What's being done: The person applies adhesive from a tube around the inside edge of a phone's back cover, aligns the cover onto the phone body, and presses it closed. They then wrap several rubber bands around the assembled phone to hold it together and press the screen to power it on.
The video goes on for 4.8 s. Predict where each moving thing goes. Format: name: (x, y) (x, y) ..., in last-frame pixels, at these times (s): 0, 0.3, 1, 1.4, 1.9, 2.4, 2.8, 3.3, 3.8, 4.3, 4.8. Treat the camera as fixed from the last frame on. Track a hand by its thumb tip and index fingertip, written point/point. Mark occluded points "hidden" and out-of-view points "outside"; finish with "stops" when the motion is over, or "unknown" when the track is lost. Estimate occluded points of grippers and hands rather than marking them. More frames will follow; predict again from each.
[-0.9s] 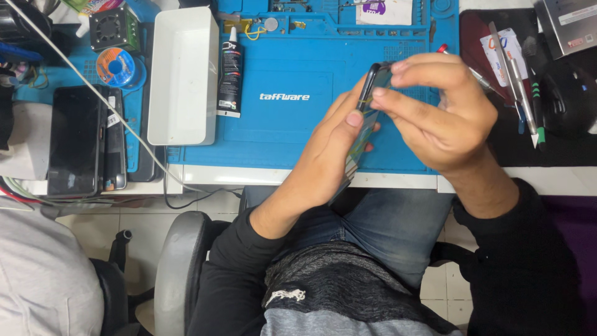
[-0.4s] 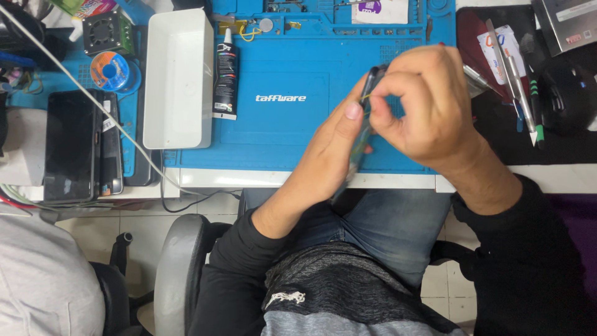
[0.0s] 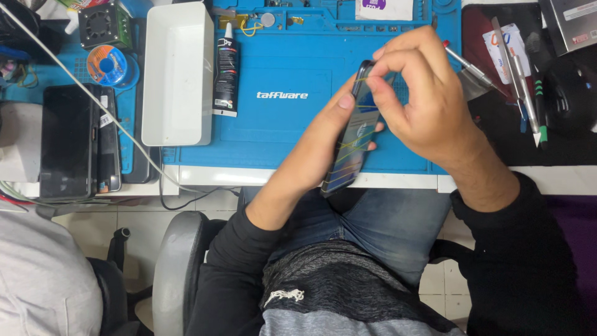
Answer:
smartphone wrapped in yellow rubber bands: (354, 129) (351, 132) (360, 138) (360, 134) (362, 140) (356, 131) (337, 103) (330, 93) (332, 70) (369, 89) (370, 96)
left hand: (345, 92)/(373, 67) (316, 79)/(383, 101) (317, 83)/(392, 101) (322, 88)/(384, 98) (322, 90)/(392, 104) (324, 64)/(398, 93) (286, 50)/(371, 63) (268, 45)/(349, 44) (249, 33)/(333, 5) (305, 60)/(299, 11) (303, 61)/(302, 14)
right hand: (370, 77)/(382, 71) (392, 105)/(393, 63) (425, 86)/(405, 79) (404, 118)/(403, 64) (421, 99)/(409, 77) (416, 84)/(404, 74) (388, 120)/(402, 52) (350, 183)/(378, 103) (391, 134)/(395, 85) (436, 123)/(440, 70) (415, 165)/(443, 95)

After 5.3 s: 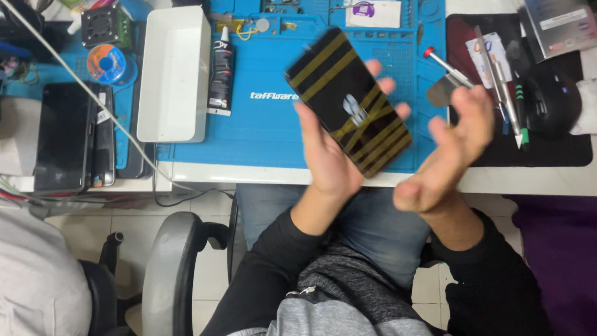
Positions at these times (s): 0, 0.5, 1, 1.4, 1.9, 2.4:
smartphone wrapped in yellow rubber bands: (349, 103) (366, 120) (366, 121) (374, 116) (382, 168) (347, 152)
left hand: (292, 106)/(355, 70) (318, 136)/(367, 94) (320, 135)/(364, 97) (340, 143)/(389, 116) (401, 217)/(400, 105) (373, 203)/(351, 98)
right hand: (401, 182)/(429, 108) (369, 210)/(377, 125) (379, 208)/(383, 121) (386, 197)/(389, 111) (429, 163)/(422, 81) (414, 107)/(389, 87)

